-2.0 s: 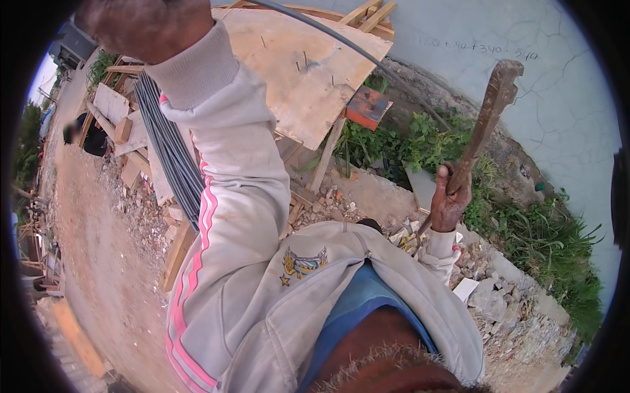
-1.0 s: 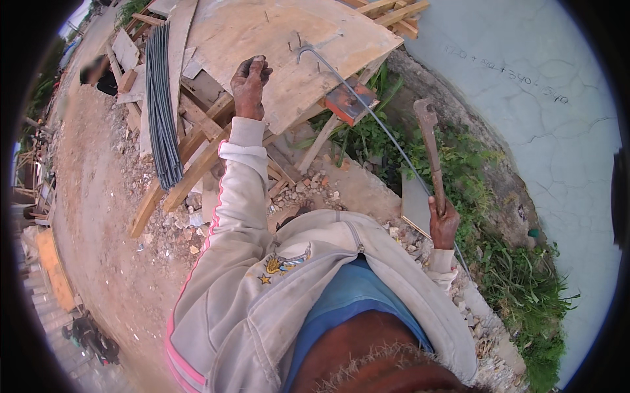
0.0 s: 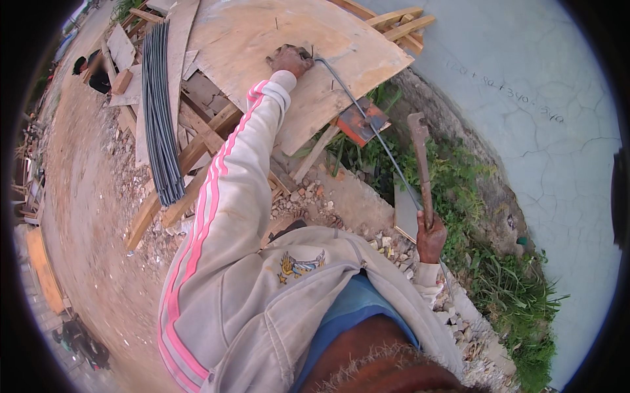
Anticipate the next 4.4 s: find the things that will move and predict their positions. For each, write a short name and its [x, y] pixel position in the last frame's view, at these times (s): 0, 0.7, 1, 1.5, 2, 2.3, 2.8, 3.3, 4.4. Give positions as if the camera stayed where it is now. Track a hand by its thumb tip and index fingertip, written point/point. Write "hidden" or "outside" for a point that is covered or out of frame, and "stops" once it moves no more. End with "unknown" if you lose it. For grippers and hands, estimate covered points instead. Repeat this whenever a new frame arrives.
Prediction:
grey steel rebar rod: [379, 137] [390, 155] [388, 158] [387, 154] [385, 152] [387, 153] [388, 151] [387, 156] [383, 155]
rusty rebar bending bar: [426, 192] [436, 201] [463, 190] [438, 161] [437, 147] [437, 148] [438, 147] [438, 151] [447, 222]
left hand: [311, 63]/[306, 57] [313, 61]/[308, 56] [302, 56]/[297, 54] [309, 58]/[305, 57] [310, 61]/[305, 58] [311, 62]/[305, 58] [312, 61]/[307, 57] [312, 60]/[305, 58] [322, 54]/[313, 49]
right hand: [421, 212]/[425, 216] [426, 217]/[430, 220] [457, 217]/[466, 219] [439, 173]/[446, 174] [444, 156]/[449, 151] [445, 155]/[449, 149] [445, 155]/[447, 146] [448, 160]/[453, 155] [455, 270]/[461, 271]

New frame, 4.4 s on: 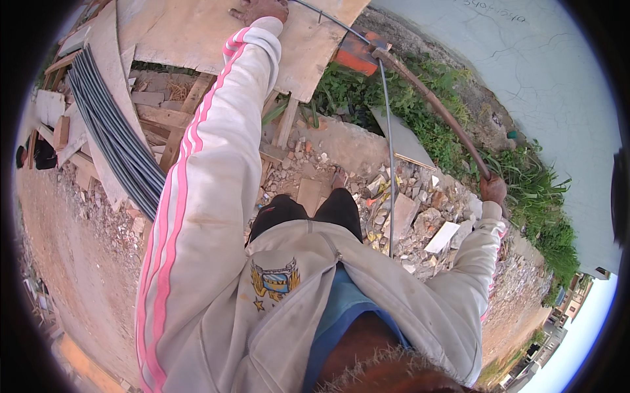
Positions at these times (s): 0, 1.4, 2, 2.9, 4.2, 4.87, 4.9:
grey steel rebar rod: [384, 81] [368, 85] [366, 87] [361, 83] [370, 66] [411, 29] [405, 30]
rusty rebar bending bar: [458, 130] [431, 174] [426, 190] [415, 171] [360, 116] [454, 95] [452, 93]
left hand: outside outside outside [294, 2]/outside outside [299, 14]/[285, 14] [296, 24]/[281, 25]
right hand: [482, 173]/[487, 173] [431, 230]/[435, 238] [420, 232]/[426, 242] [408, 225]/[420, 224] [320, 126]/[315, 125] [429, 120]/[423, 126] [429, 119]/[425, 127]

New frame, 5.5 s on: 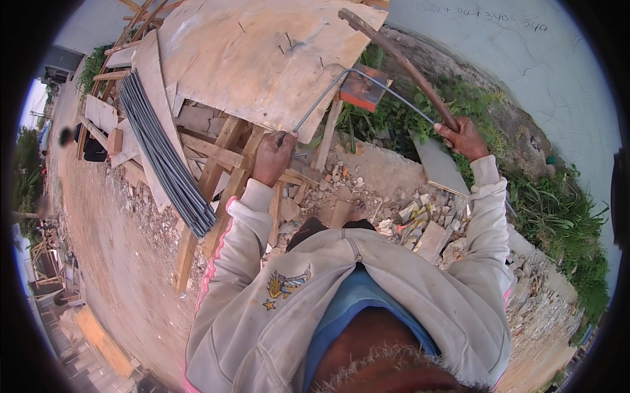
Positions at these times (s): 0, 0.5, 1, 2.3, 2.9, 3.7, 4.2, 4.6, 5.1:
grey steel rebar rod: [370, 80] [368, 80] [366, 79] [358, 74] [357, 78] [352, 77] [353, 77] [355, 76] [357, 73]
rusty rebar bending bar: [433, 96] [426, 94] [427, 93] [429, 86] [467, 94] [443, 88] [444, 89] [445, 91] [452, 90]
left hand: [293, 133]/[291, 148] [287, 136]/[293, 143] [290, 136]/[293, 146] [322, 72]/[323, 62] [317, 76]/[316, 65] [314, 79]/[315, 69] [314, 79]/[316, 68] [317, 74]/[318, 66] [316, 74]/[317, 64]
right hand: [435, 126]/[446, 135] [432, 126]/[442, 133] [434, 128]/[445, 137] [426, 113]/[430, 119] [474, 123]/[478, 124] [465, 95]/[468, 90] [466, 93]/[469, 89] [466, 96]/[469, 93] [467, 98]/[470, 97]

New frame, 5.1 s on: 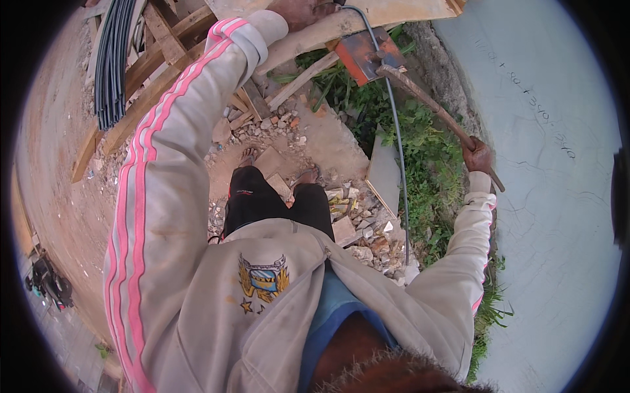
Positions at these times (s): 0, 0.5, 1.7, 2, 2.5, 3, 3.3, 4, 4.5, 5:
grey steel rebar rod: [373, 37] [378, 34] [377, 37] [381, 38] [383, 41] [387, 43] [389, 40] [365, 36] [344, 27] [351, 26]
rusty rebar bending bar: [452, 123] [432, 164] [401, 209] [402, 203] [400, 207] [366, 215] [349, 209] [347, 221] [347, 222] [341, 222]
left hand: [330, 10]/[338, 2] [338, 8]/[346, 3] [341, 8]/[349, 0] [342, 9]/[351, 2] [346, 12]/[354, 5] [350, 12]/[357, 6] [351, 12]/[358, 4] outside [271, 111]/[274, 94] [283, 87]/[291, 76]
right hand: [461, 141]/[464, 142] [430, 202]/[436, 204] [389, 247]/[396, 257] [388, 247]/[394, 256] [385, 250]/[391, 260] [335, 255]/[344, 267] [315, 249]/[322, 263] [321, 251]/[329, 265] [324, 244]/[333, 260] [322, 234]/[334, 250]

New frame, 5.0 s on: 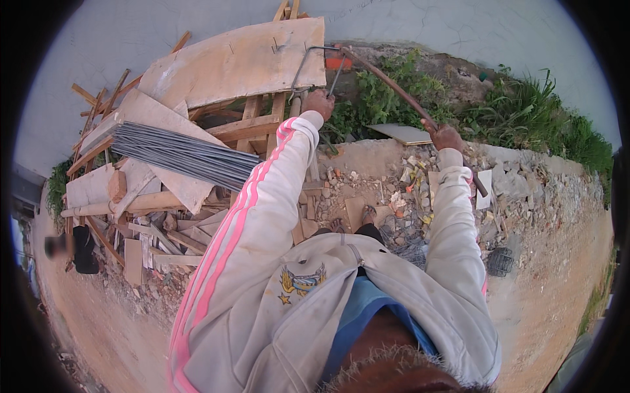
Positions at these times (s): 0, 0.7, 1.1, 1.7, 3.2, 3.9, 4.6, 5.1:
rusty rebar bending bar: [421, 111] [421, 104] [428, 90] [397, 97] [357, 97] [414, 106] [415, 94] [416, 95]
left hand: [335, 95]/[329, 95] [299, 82]/[286, 86] [302, 88]/[299, 90] [321, 91]/[320, 95] [340, 112]/[319, 90] [340, 112]/[321, 88] [337, 113]/[318, 90] [337, 115]/[316, 90]
right hand: [424, 120]/[440, 132] [430, 124]/[446, 130] [437, 117]/[445, 116] [376, 108]/[371, 115] [343, 122]/[342, 122] [430, 128]/[429, 136] [439, 111]/[441, 121] [440, 110]/[443, 121]

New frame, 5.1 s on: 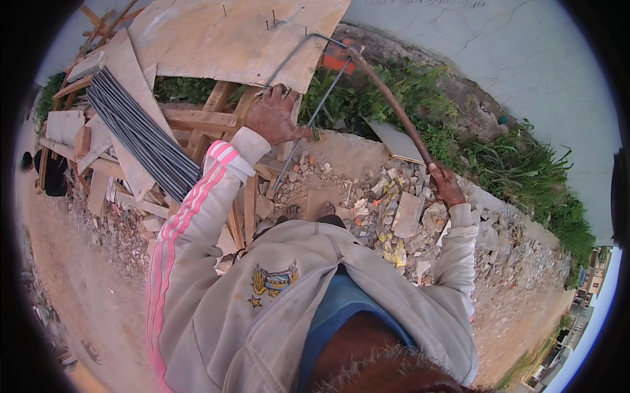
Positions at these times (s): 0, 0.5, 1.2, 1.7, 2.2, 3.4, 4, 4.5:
grey steel rebar rod: [332, 40] [331, 41] [331, 41] [331, 41] [329, 41] [335, 44] outside [280, 23]
rusty rebar bending bar: [412, 133] [408, 143] [403, 146] [396, 147] [407, 142] [436, 110] [450, 64] [397, 54]
left hand: [305, 132]/[292, 92] [309, 130]/[283, 86] [301, 124]/[293, 114] [295, 119]/[287, 111] [305, 127]/[293, 108] [353, 114]/[349, 99] [290, 20]/[282, 13] [263, 35]/[253, 39]
right hand: [432, 164]/[429, 175] [422, 169]/[417, 180] [414, 171]/[412, 186] [405, 172]/[401, 184] [411, 181]/[416, 180] [398, 127]/[392, 125] [424, 101]/[412, 103] [399, 78]/[402, 82]

